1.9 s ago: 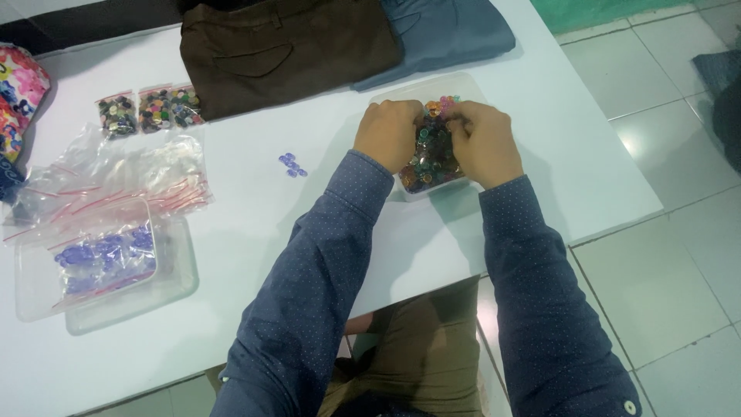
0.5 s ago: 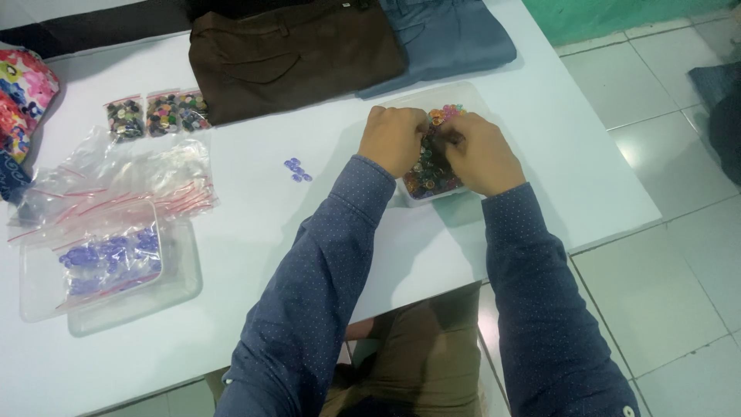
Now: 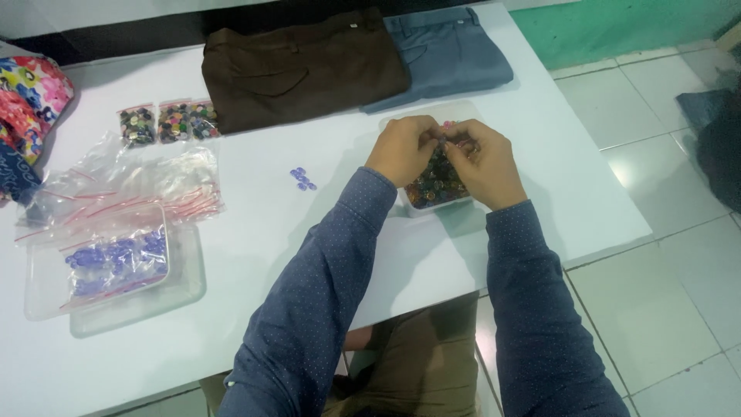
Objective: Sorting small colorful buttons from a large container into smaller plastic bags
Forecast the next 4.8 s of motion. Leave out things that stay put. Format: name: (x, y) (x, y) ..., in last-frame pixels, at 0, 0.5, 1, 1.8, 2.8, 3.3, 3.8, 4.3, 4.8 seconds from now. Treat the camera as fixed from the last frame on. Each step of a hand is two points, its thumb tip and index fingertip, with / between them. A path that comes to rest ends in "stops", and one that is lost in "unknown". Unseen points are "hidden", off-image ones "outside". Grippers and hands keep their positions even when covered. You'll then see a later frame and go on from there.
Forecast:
small clear zip bag: hidden hidden hidden hidden hidden hidden (91, 172) (47, 157) (227, 133)
left hand: (431, 142)/(441, 137) (420, 154)/(429, 146) (296, 203)/(299, 196) (282, 198)/(285, 183) (269, 215)/(272, 201) (80, 177)/(76, 156) (78, 185)/(84, 165) (33, 163)/(51, 144) (213, 151)/(207, 164)
right hand: (444, 144)/(444, 132) (436, 144)/(433, 140) (308, 193)/(306, 190) (304, 187)/(301, 180) (295, 203)/(296, 192) (154, 201)/(143, 190) (102, 177)/(79, 159) (47, 157)/(48, 157) (240, 137)/(234, 116)

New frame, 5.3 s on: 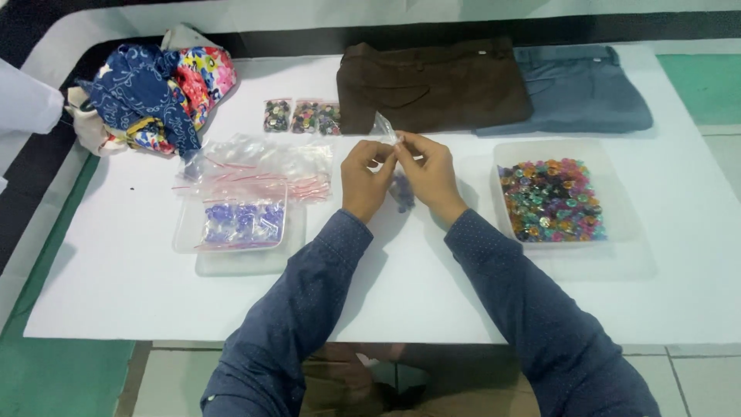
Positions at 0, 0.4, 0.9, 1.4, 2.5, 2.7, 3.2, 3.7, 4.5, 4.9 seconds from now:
small clear zip bag: (383, 130) (378, 132) (374, 136) (379, 142) (381, 146) (388, 169) (390, 177) (386, 170) (375, 161) (384, 163)
left hand: (397, 154)/(395, 153) (396, 156)/(395, 157) (391, 160)/(389, 160) (383, 163)/(380, 158) (386, 162)/(382, 158) (396, 181)/(402, 137) (410, 192)/(405, 153) (402, 181)/(394, 153) (393, 165)/(377, 141) (404, 170)/(388, 144)
right hand: (396, 145)/(395, 134) (394, 149)/(393, 143) (393, 149)/(387, 153) (398, 159)/(400, 151) (398, 161)/(396, 158) (399, 163)/(401, 153) (403, 162)/(406, 152) (405, 154)/(406, 150) (406, 165)/(398, 159) (398, 150)/(390, 137)

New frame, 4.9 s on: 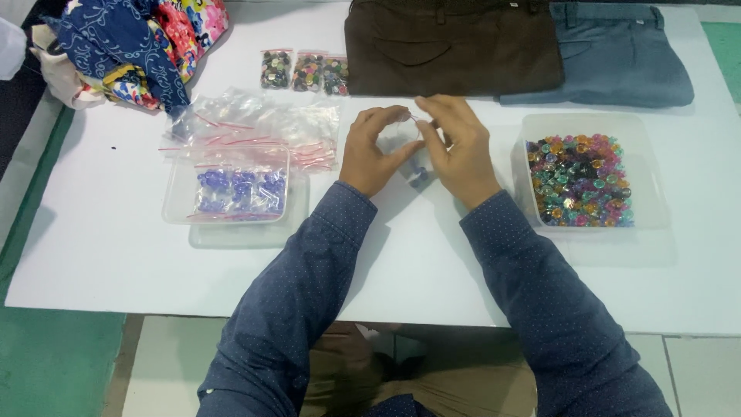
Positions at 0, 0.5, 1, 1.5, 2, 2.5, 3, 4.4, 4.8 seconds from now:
small clear zip bag: (399, 133) (391, 127) (390, 127) (385, 122) (389, 126) (405, 136) (391, 128) (400, 133) (408, 137)
bunch of purple buttons: (419, 177) (419, 177) (419, 177) (419, 177) (418, 175) (429, 125) (382, 141) (390, 147) (398, 148)
left hand: (422, 142)/(406, 111) (413, 134)/(394, 102) (412, 134)/(392, 102) (408, 124)/(383, 98) (415, 131)/(391, 102) (427, 142)/(410, 107) (417, 129)/(393, 99) (418, 140)/(400, 108) (425, 146)/(410, 107)
right hand: (421, 120)/(414, 103) (411, 161)/(413, 152) (427, 123)/(429, 118) (435, 126)/(433, 118) (431, 174)/(413, 164) (431, 127)/(427, 121) (407, 176)/(416, 155) (437, 127)/(433, 125) (425, 128)/(427, 113)

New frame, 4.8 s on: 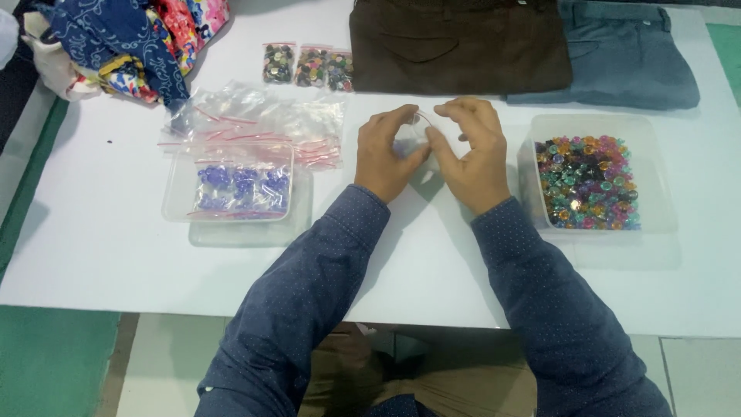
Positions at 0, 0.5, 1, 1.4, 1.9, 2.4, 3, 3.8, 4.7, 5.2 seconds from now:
small clear zip bag: (412, 136) (421, 138) (400, 136) (421, 166) (287, 165) (258, 186) (291, 175) hidden hidden hidden
bunch of purple buttons: (403, 147) (408, 158) (414, 170) (420, 180) (289, 197) (261, 194) hidden hidden hidden hidden
left hand: (429, 146)/(415, 106) (428, 143)/(423, 118) (397, 141)/(389, 110) (413, 157)/(413, 100) (287, 179)/(272, 143) (260, 195)/(242, 184) (296, 174)/(284, 165) (582, 165)/(590, 149) (591, 152)/(600, 147) (557, 150)/(573, 144)
right hand: (431, 128)/(434, 112) (429, 137)/(431, 113) (405, 160)/(400, 142) (415, 156)/(413, 111) (298, 143)/(294, 140) (269, 165)/(265, 161) (311, 161)/(317, 150) (624, 178)/(620, 170) (647, 172)/(637, 163) (618, 158)/(611, 148)

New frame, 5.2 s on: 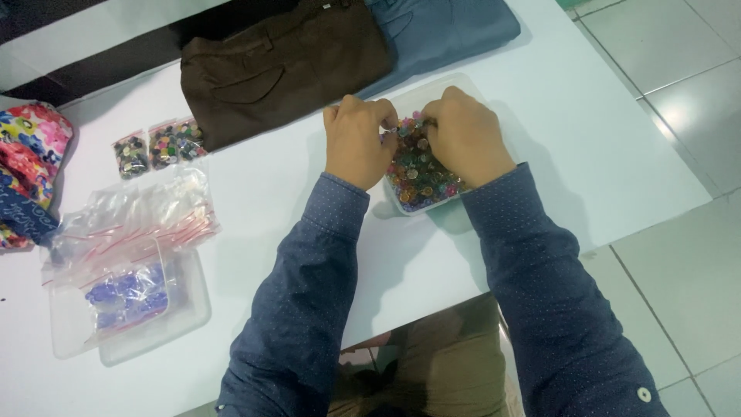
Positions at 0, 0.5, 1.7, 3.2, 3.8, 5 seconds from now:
purple button: hidden hidden hidden (369, 119) (271, 171) (272, 174)
purple button: hidden hidden hidden (384, 107) (283, 166) (283, 171)
left hand: (385, 139)/(392, 130) (387, 144)/(395, 134) (396, 164)/(413, 148) (367, 126)/(364, 110) (265, 178)/(266, 166) (266, 183)/(269, 169)
right hand: (436, 126)/(429, 118) (433, 137)/(426, 119) (444, 154)/(428, 138) (377, 117)/(363, 100) (278, 173)/(272, 170) (276, 179)/(268, 172)

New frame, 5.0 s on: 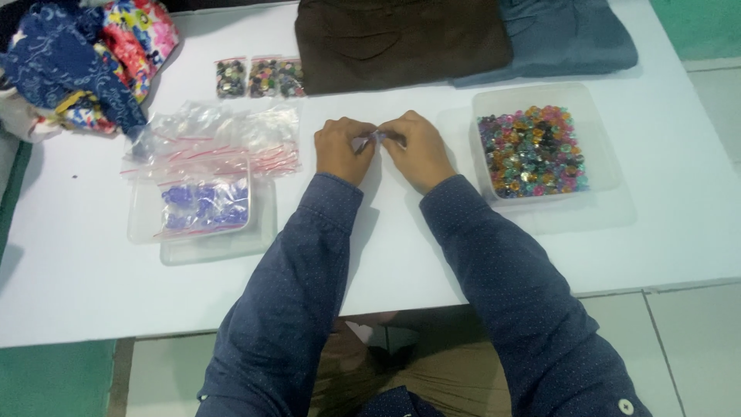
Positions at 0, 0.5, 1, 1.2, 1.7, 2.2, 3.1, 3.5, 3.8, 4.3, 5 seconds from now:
left hand: (368, 142)/(374, 130) (383, 128)/(381, 109) (498, 131)/(524, 121) (525, 143)/(560, 133) (511, 131)/(524, 142) (488, 122)/(528, 103) (494, 127)/(527, 108) (506, 123)/(534, 110) (543, 132)/(557, 116) (517, 135)/(538, 120) (476, 115)/(512, 104)
right hand: (386, 140)/(380, 131) (414, 149)/(410, 131) (516, 166)/(527, 159) (517, 175)/(516, 192) (605, 171)/(576, 170) (541, 148)/(529, 138) (560, 133)/(550, 113) (562, 130)/(556, 118) (562, 128)/(564, 107) (556, 161)/(556, 150) (506, 136)/(493, 135)

